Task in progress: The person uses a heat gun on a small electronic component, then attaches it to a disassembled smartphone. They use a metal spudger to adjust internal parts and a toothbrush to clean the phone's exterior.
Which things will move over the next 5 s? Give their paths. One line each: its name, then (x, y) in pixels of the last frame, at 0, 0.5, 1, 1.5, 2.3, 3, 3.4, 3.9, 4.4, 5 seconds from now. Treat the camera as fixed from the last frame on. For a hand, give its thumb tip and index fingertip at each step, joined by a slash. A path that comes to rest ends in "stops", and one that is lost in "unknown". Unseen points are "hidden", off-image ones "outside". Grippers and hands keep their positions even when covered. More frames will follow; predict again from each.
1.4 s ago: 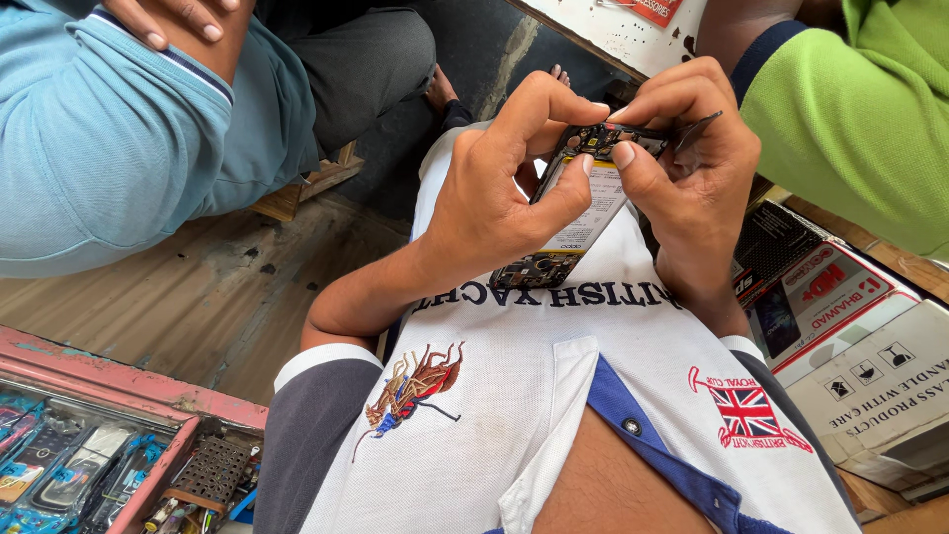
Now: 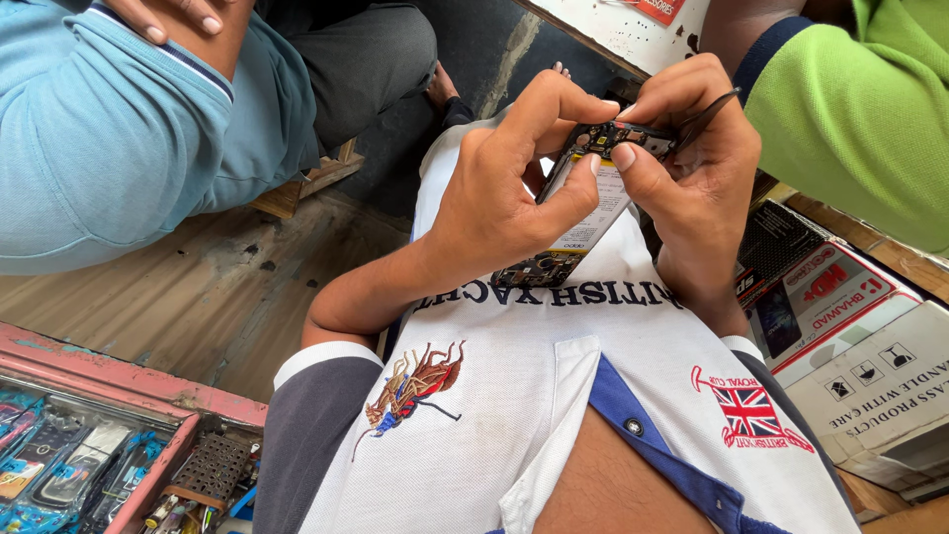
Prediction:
opened smartphone with exposed battery: (587, 212) (593, 214) (594, 214) (595, 216) (587, 203) (581, 207) (588, 210) (594, 204) (602, 177) (598, 180)
black tweezers: (704, 116) (706, 114) (708, 115) (711, 112) (708, 109) (681, 184) (697, 155) (715, 136) (716, 90) (721, 96)
left hand: (589, 165)/(593, 115) (595, 167)/(597, 118) (593, 167)/(595, 118) (595, 170)/(597, 121) (571, 159)/(588, 111) (559, 154)/(591, 118) (578, 157)/(611, 121) (546, 192)/(602, 109) (521, 240)/(570, 150) (545, 191)/(570, 152)
right hand: (616, 148)/(637, 119) (616, 155)/(640, 124) (618, 155)/(640, 123) (617, 155)/(642, 127) (628, 147)/(639, 118) (590, 161)/(637, 125) (611, 152)/(640, 121) (627, 145)/(651, 115) (636, 100)/(660, 76) (629, 108)/(654, 86)

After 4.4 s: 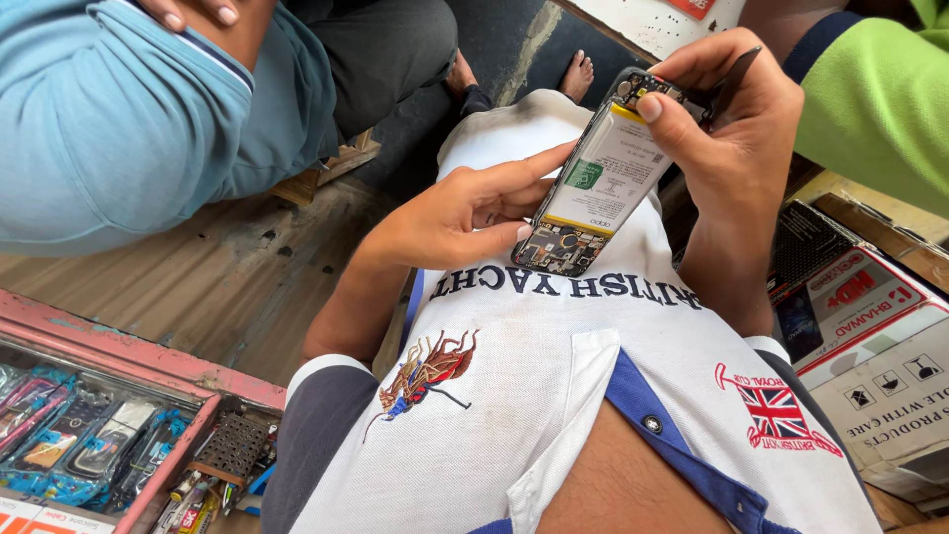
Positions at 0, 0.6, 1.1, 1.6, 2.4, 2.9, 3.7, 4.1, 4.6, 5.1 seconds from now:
opened smartphone with exposed battery: (608, 172) (604, 176) (605, 177) (604, 175) (599, 177) (597, 180) (629, 189) (629, 193) (621, 185) (599, 182)
black tweezers: (730, 86) (735, 93) (749, 89) (747, 85) (747, 94) (731, 89) (766, 112) (767, 117) (767, 124) (734, 122)
left hand: (524, 233)/(577, 143) (550, 185)/(578, 146) (561, 154)/(579, 113) (536, 200)/(557, 169) (580, 125)/(586, 97) (592, 119)/(620, 74) (633, 128)/(676, 86) (637, 128)/(685, 78) (625, 120)/(665, 83) (604, 125)/(621, 84)
right hand: (646, 94)/(673, 71) (638, 102)/(666, 80) (644, 107)/(667, 87) (646, 102)/(669, 85) (640, 114)/(665, 94) (631, 115)/(656, 97) (668, 134)/(706, 97) (676, 131)/(713, 101) (683, 112)/(693, 101) (684, 122)/(676, 98)

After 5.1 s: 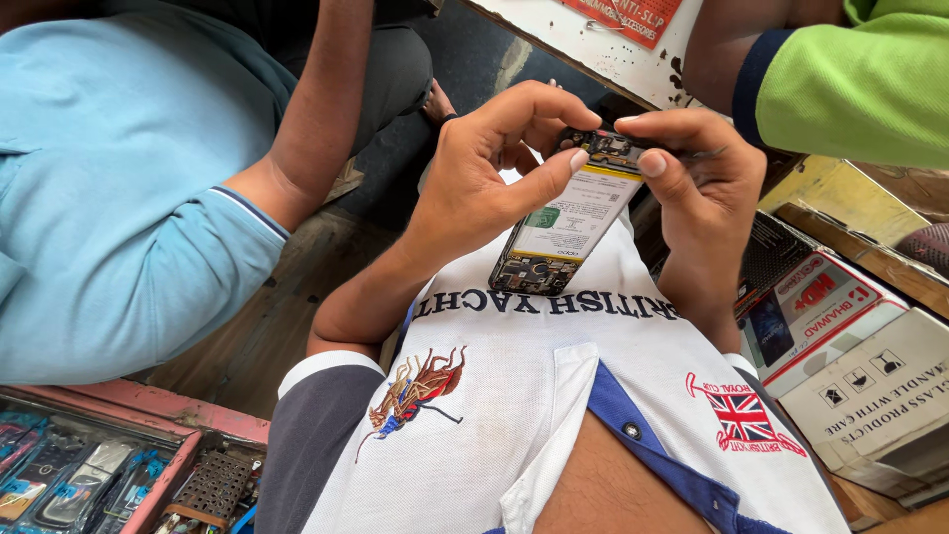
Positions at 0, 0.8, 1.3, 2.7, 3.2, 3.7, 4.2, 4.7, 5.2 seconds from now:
opened smartphone with exposed battery: (574, 212) (528, 126) (517, 160) outside outside outside outside stops
purple and pink toothbrush: hidden outside outside outside outside outside outside outside (688, 4)
black tweezers: (686, 158) (667, 159) (659, 19) outside stops
left hand: (575, 160)/(589, 124) (441, 103)/(433, 60) (503, 163)/(519, 139) outside unknown
right hand: (648, 157)/(641, 134) (599, 174)/(601, 144) (623, 54)/(603, 30) outside outside outside outside (653, 38)/outside (660, 84)/(693, 43)

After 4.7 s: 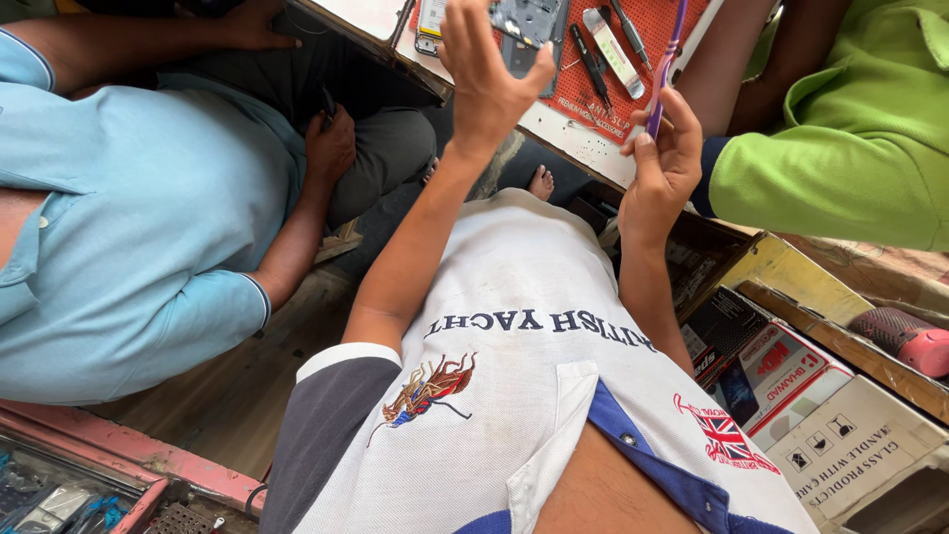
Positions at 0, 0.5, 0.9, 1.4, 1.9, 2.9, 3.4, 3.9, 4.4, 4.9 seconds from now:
black phone midframe: (519, 15) (491, 12) (471, 122) (519, 186) (497, 202) (489, 197) (486, 188) (502, 193) (471, 187) (514, 162)
purple and pink toothbrush: (667, 67) (667, 109) (627, 139) (561, 163) (572, 166) (594, 195) (591, 204) (594, 231) (570, 254) (593, 148)
left hand: (558, 29)/outside (395, 49)/outside (426, 49)/(494, 16) (487, 78)/(576, 81) (490, 92)/(568, 111) (496, 104)/(556, 114) (490, 93)/(552, 102) (490, 151)/(528, 127) (429, 147)/(466, 138) (448, 127)/(495, 113)
right hand: (640, 134)/(667, 92) (647, 169)/(673, 139) (627, 179)/(647, 154) (602, 189)/(591, 173) (609, 183)/(589, 170) (620, 213)/(608, 196) (629, 211)/(607, 202) (633, 239)/(615, 228) (616, 268)/(594, 253) (581, 183)/(588, 181)

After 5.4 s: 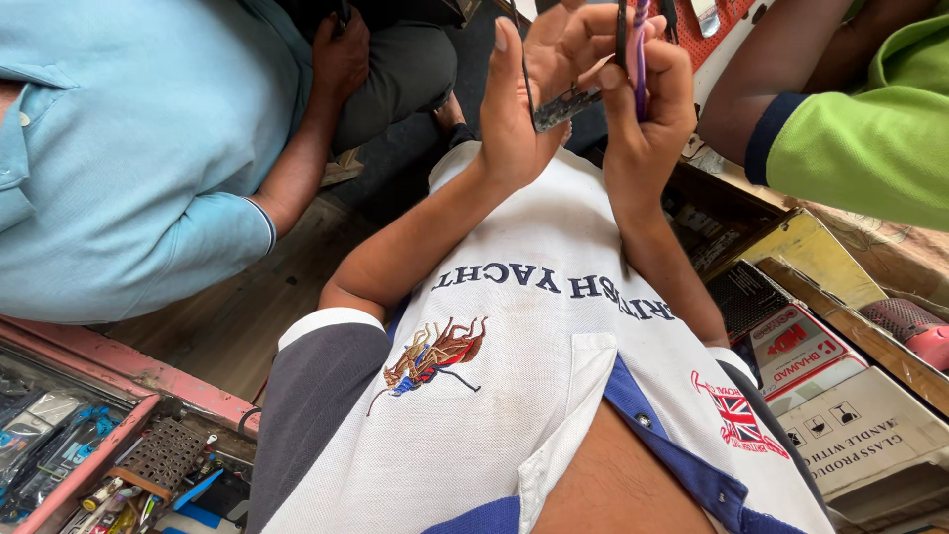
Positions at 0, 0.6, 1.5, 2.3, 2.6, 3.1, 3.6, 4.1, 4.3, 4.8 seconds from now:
black phone midframe: (571, 44) (560, 8) (567, 2) (573, 17) (576, 1) (577, 2) (582, 4) (578, 9) (577, 2) (562, 1)
purple and pink toothbrush: (639, 52) (609, 114) (585, 134) (601, 129) (593, 130) (605, 125) (625, 119) (618, 114) (603, 122) (579, 133)
left hand: (491, 28)/(625, 24) outside outside outside outside outside outside outside outside outside
right hand: (621, 68)/(625, 62) (638, 154)/(620, 123) (623, 164)/(621, 136) (624, 173)/(616, 138) (621, 162)/(618, 129) (629, 162)/(626, 135) (640, 156)/(644, 122) (627, 161)/(627, 126) (627, 154)/(625, 123) (600, 165)/(598, 126)

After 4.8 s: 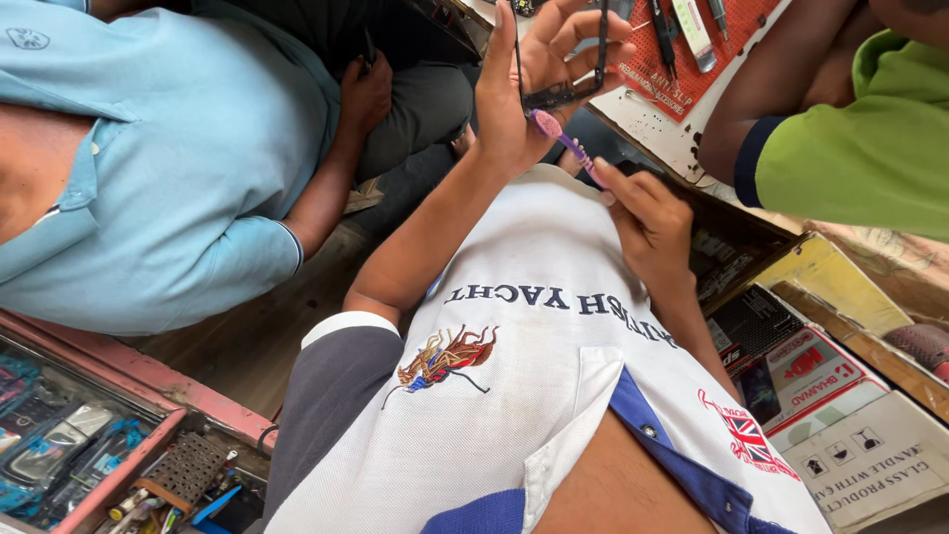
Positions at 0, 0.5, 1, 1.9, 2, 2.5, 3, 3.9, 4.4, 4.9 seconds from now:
black phone midframe: (562, 37) (552, 41) (534, 29) (519, 27) (517, 24) (491, 26) (610, 146) (609, 133) (588, 133) (570, 135)
purple and pink toothbrush: (583, 157) (571, 136) (562, 150) (587, 139) (581, 139) (641, 120) outside (695, 31) stops
left hand: (493, 11)/outside (468, 20)/outside (451, 15)/outside (441, 15)/outside (442, 14)/outside (413, 10)/outside (481, 156)/(647, 229) (524, 138)/(531, 98) (528, 122)/(535, 101) (529, 119)/(529, 104)
right hand: (603, 187)/(600, 150) (584, 174)/(583, 135) (574, 184)/(573, 148) (606, 183)/(603, 148) (600, 192)/(594, 155) (642, 163)/(658, 131) (693, 29)/outside (653, 143)/(713, 56) (606, 170)/(676, 97) (562, 189)/(629, 119)

